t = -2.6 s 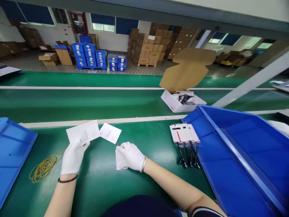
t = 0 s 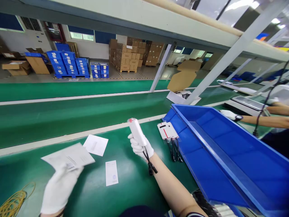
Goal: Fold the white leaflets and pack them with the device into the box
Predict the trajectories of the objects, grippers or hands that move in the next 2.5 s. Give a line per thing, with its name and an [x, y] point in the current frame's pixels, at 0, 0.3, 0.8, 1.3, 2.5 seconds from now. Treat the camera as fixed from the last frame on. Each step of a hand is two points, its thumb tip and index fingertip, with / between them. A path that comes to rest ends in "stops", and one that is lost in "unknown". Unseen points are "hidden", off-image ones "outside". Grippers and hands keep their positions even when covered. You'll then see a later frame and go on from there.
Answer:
white leaflet: [68, 157] [75, 160] [23, 163] [52, 175] [42, 163]
white leaflet: [96, 145] [93, 145] [97, 143] [96, 145] [89, 153]
bagged white device with black cables: [137, 133] [69, 152] [14, 170] [43, 168] [47, 162]
left hand: [74, 163]/[76, 156] [73, 165]/[73, 153] [17, 174]/[3, 167] [46, 175]/[49, 160] [40, 172]/[42, 158]
right hand: [134, 134]/[128, 139] [95, 146]/[95, 146] [104, 140]/[103, 139] [104, 139]/[102, 135] [121, 138]/[120, 135]

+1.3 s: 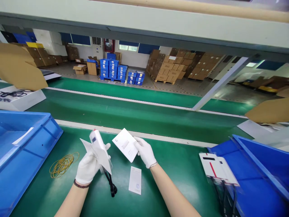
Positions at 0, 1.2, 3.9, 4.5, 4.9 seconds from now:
white leaflet: [96, 154] [88, 141] hidden hidden hidden
white leaflet: [126, 145] [118, 149] stops
bagged white device with black cables: [99, 146] [95, 142] hidden [173, 144] [163, 142]
open white box with brown lid: [22, 98] [22, 98] [22, 98] [22, 98] [67, 107]
left hand: [92, 152]/[97, 141] [86, 147]/[88, 137] unknown
right hand: [135, 142]/[133, 138] [151, 149]/[149, 145] unknown

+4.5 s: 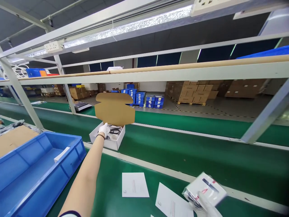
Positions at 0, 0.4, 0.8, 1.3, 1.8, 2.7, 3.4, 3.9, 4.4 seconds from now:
bagged white device with black cables: [205, 192] [192, 187] [131, 143] [114, 133] [122, 134] [142, 136] [159, 142] [169, 147] [211, 161]
open white box with brown lid: [108, 136] [114, 138] [120, 140] [125, 140] [134, 142] [149, 143] [244, 185] stops
right hand: [195, 188]/[195, 185] [196, 188]/[195, 185] [141, 142]/[142, 137] [120, 130]/[120, 131] [125, 132]/[126, 131] [145, 129]/[144, 130] [150, 138]/[153, 138] [160, 147]/[160, 144] [154, 199]/[150, 172]

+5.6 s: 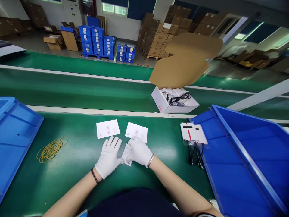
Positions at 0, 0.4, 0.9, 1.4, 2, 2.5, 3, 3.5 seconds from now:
small white card: [128, 154] [136, 133] [137, 133] stops
small white card: hidden [127, 153] [130, 154] [129, 154] [124, 155] [121, 153] [106, 130] [107, 132]
left hand: [122, 158]/[121, 140] [125, 158]/[126, 142] [127, 160]/[130, 145] [127, 163]/[127, 146] [122, 161]/[122, 140] [121, 156]/[123, 139] [99, 135]/[91, 126] [103, 138]/[95, 127]
right hand: [127, 160]/[129, 146] [140, 131]/[137, 128] [135, 130]/[137, 121] [133, 144]/[132, 137] [122, 167]/[125, 142] [122, 160]/[121, 148] [102, 129]/[99, 120] [106, 137]/[105, 125]

